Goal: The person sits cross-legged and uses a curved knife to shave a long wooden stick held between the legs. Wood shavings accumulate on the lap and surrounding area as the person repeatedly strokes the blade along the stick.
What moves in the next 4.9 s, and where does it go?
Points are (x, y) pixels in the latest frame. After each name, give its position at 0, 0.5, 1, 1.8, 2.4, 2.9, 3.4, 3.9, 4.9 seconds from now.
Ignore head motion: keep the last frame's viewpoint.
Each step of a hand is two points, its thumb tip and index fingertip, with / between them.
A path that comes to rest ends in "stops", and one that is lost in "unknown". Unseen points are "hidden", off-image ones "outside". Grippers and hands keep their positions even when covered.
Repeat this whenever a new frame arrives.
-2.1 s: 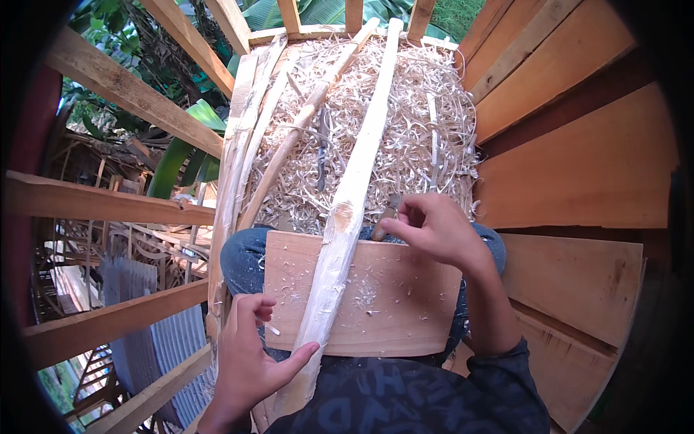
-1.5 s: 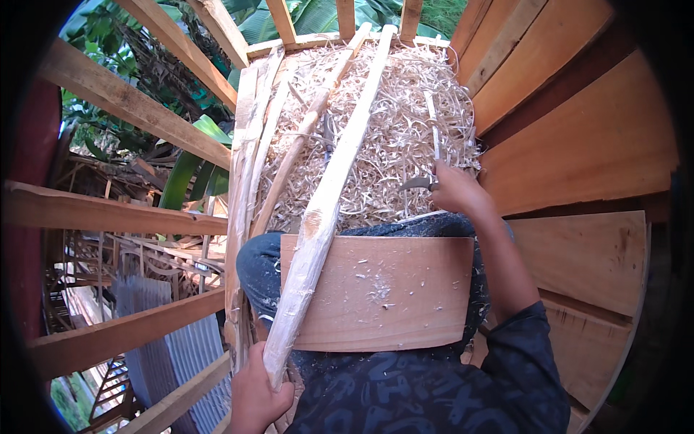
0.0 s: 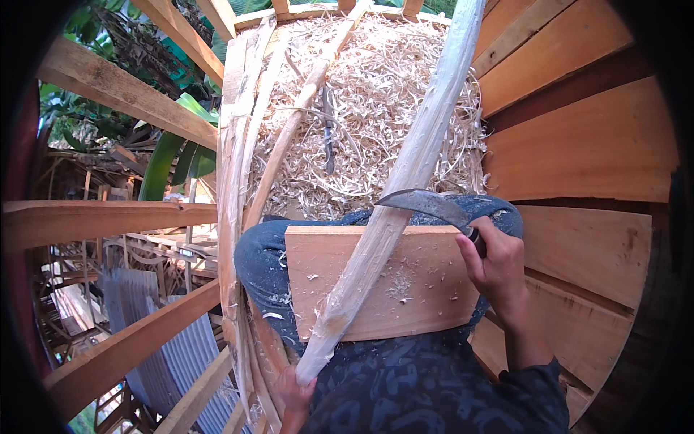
long pale wooden stick with a knot: (399, 195) (404, 202) (417, 206) hidden hidden hidden (359, 211) (366, 208) (346, 248)
curved knife with wooden handle: (442, 208) (428, 235) (440, 266) (411, 298) (450, 210) (388, 301) (449, 219) (422, 232) (664, 254)
left hand: (320, 376)/(298, 365) (320, 374)/(304, 365) (329, 369)/(315, 365) unknown
right hand: (448, 246)/(466, 246) (442, 260)/(464, 263) (450, 284)/(477, 288) (421, 308)/(456, 306) (454, 236)/(486, 254) (402, 308)/(441, 301) (460, 236)/(494, 248) (436, 240)/(478, 247) unknown

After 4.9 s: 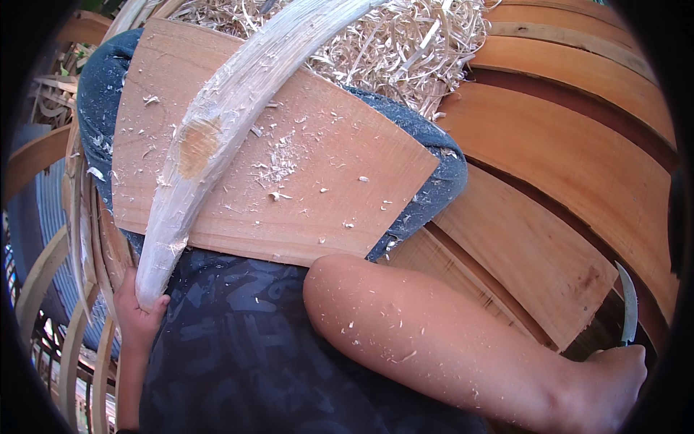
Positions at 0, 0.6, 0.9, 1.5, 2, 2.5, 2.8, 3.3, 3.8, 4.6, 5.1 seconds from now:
long pale wooden stick with a knot: (230, 103) (223, 110) (217, 110) (285, 95) (283, 80) (324, 72) (316, 71) (319, 64) (328, 68) (358, 45) (342, 22)
curved knife with wooden handle: (630, 320) (635, 316) (634, 310) (537, 148) (319, 125) (355, 79) (428, 64) (373, 66) (448, 53) (453, 57) outside
left hand: (168, 296)/(145, 279) (167, 297)/(144, 277) (166, 299)/(144, 277) (161, 330)/(133, 298) (167, 305)/(144, 289) (170, 285)/(149, 277) (173, 284)/(154, 276) (170, 277)/(164, 268) (173, 271)/(163, 263) (177, 260)/(163, 255) (174, 249)/(162, 242)
right hand: (618, 366)/(599, 379) (620, 387)/(601, 395) (620, 386)/(602, 394) (573, 146)/(544, 179) (323, 152)/(345, 177) (358, 108)/(397, 145) (418, 88)/(441, 140) (383, 84)/(437, 138) (451, 70)/(469, 139) (459, 74)/(465, 136) (504, 4)/(509, 67)

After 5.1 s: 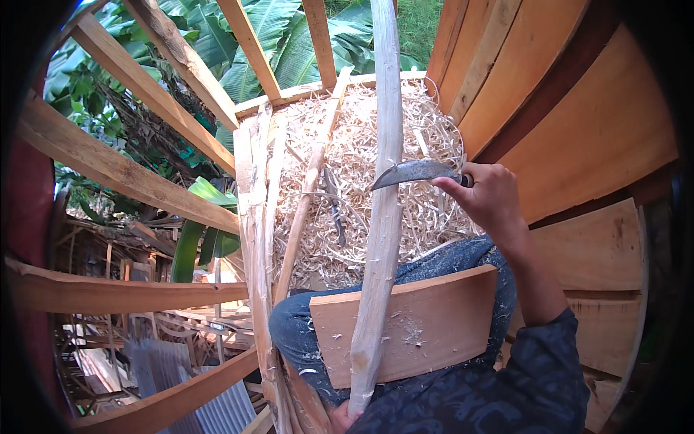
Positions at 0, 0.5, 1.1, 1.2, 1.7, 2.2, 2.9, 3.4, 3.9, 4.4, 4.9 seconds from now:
long pale wooden stick with a knot: (385, 212) (377, 197) (373, 182) (372, 170) (356, 170) (362, 150) (391, 198) (371, 263) (361, 291) (373, 300) (374, 309)
curved knife with wooden handle: (425, 170) (446, 204) (405, 178) (404, 170) (388, 136) (426, 47) (507, 174) (482, 231) (434, 308) (395, 365) (432, 273)
left hand: (366, 400)/(354, 401) (364, 390)/(352, 391) (353, 374)/(342, 374) (352, 372)/(341, 372) (348, 367)/(338, 366) (339, 366)/(330, 363) (371, 407)/(353, 412) (377, 413)/(356, 417) (386, 421)/(379, 423) (392, 415)/(387, 420) (386, 429)/(383, 429)
right hand: (434, 184)/(470, 191) (452, 222)/(479, 229) (411, 193)/(457, 185) (410, 185)/(457, 177) (399, 149)/(449, 144) (434, 58)/(461, 94) (509, 190)/(511, 220) (485, 248)/(492, 269) (441, 315)/(459, 320) (407, 373)/(434, 358) (433, 290)/(460, 293)

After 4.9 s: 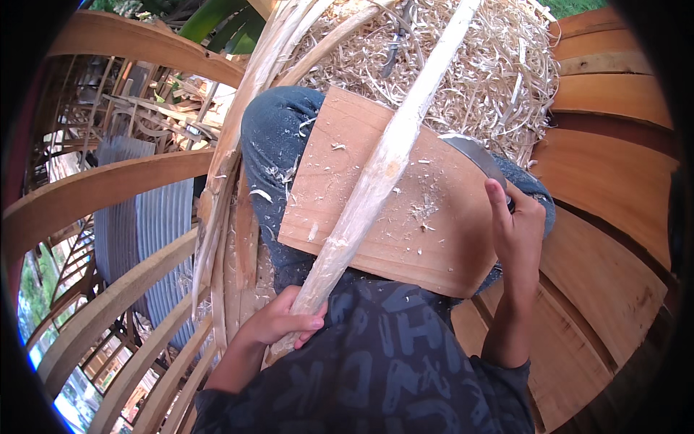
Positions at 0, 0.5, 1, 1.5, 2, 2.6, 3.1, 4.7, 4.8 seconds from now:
long pale wooden stick with a knot: (390, 157) (386, 163) (387, 168) (381, 169) (378, 174) (369, 178) (374, 182) (364, 169) (365, 169)
curved knife with wooden handle: (485, 163) (420, 193) (377, 236) (383, 247) (392, 225) (358, 248) (503, 143) (387, 186) (387, 185)
left hand: (321, 324)/(315, 321) (318, 320)/(317, 319) (321, 322)/(318, 320) (318, 319)/(319, 317) (319, 317)/(321, 314) (304, 315)/(312, 319) (304, 318)/(309, 321) (277, 300)/(295, 315) (277, 300)/(296, 315)
right hand: (480, 181)/(494, 209) (423, 212)/(464, 229) (383, 253)/(431, 258) (392, 260)/(435, 264) (402, 240)/(447, 240) (372, 260)/(418, 258) (506, 162)/(509, 189) (403, 204)/(448, 212) (404, 203)/(449, 211)

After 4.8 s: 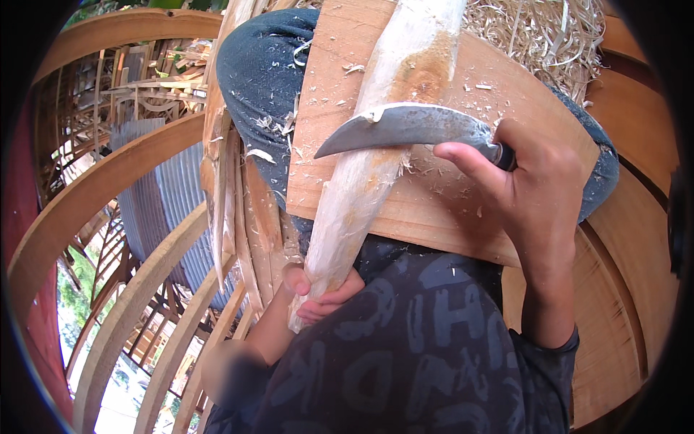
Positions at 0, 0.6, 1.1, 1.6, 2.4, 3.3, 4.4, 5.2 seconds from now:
long pale wooden stick with a knot: (393, 103) (402, 115) (410, 116) (429, 117) (424, 121) (408, 128) (424, 118) (444, 125)
curved knife with wooden handle: (427, 125) (383, 218) (573, 75) (602, 68) (427, 204) (468, 110) (608, 64) (483, 169)
left hand: (294, 286)/(320, 298) (298, 286)/(323, 296) (316, 297)/(332, 300) (343, 315)/(359, 294) (350, 317)/(356, 297) (333, 308)/(345, 304) (331, 316)/(345, 307) (373, 310)/(353, 274)
right hand: (453, 150)/(513, 162) (416, 224)/(475, 220) (565, 114)/(571, 141) (599, 100)/(603, 149) (461, 217)/(509, 218) (503, 133)/(538, 160) (604, 97)/(607, 152) (494, 199)/(528, 212)

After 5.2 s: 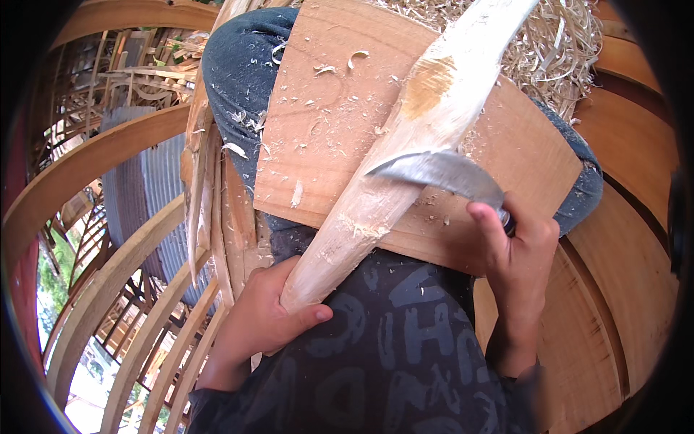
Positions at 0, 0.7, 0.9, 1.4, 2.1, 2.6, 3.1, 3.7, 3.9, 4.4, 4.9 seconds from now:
long pale wooden stick with a knot: (421, 130) (401, 121) (397, 120) (406, 121) (418, 126) (410, 125) (421, 119) (415, 117) (409, 127) (418, 121) (409, 124)
curved knife with wooden handle: (458, 176) (438, 162) (484, 134) (381, 192) (347, 224) (429, 170) (420, 152) (413, 153) (357, 238) (404, 158) (425, 129)
left hand: (335, 311)/(319, 275) (331, 309)/(285, 286) (331, 309)/(287, 285) (322, 309)/(284, 275) (321, 313)/(291, 274) (318, 314)/(292, 280) (327, 316)/(296, 276) stops
right hand: (466, 207)/(503, 223) (453, 200)/(488, 213) (483, 187)/(513, 207) (405, 225)/(455, 228) (399, 227)/(453, 231) (441, 208)/(487, 222) (417, 207)/(474, 222) (443, 234)/(444, 219) (427, 265)/(420, 234) (445, 255)/(440, 218) (454, 251)/(452, 199)

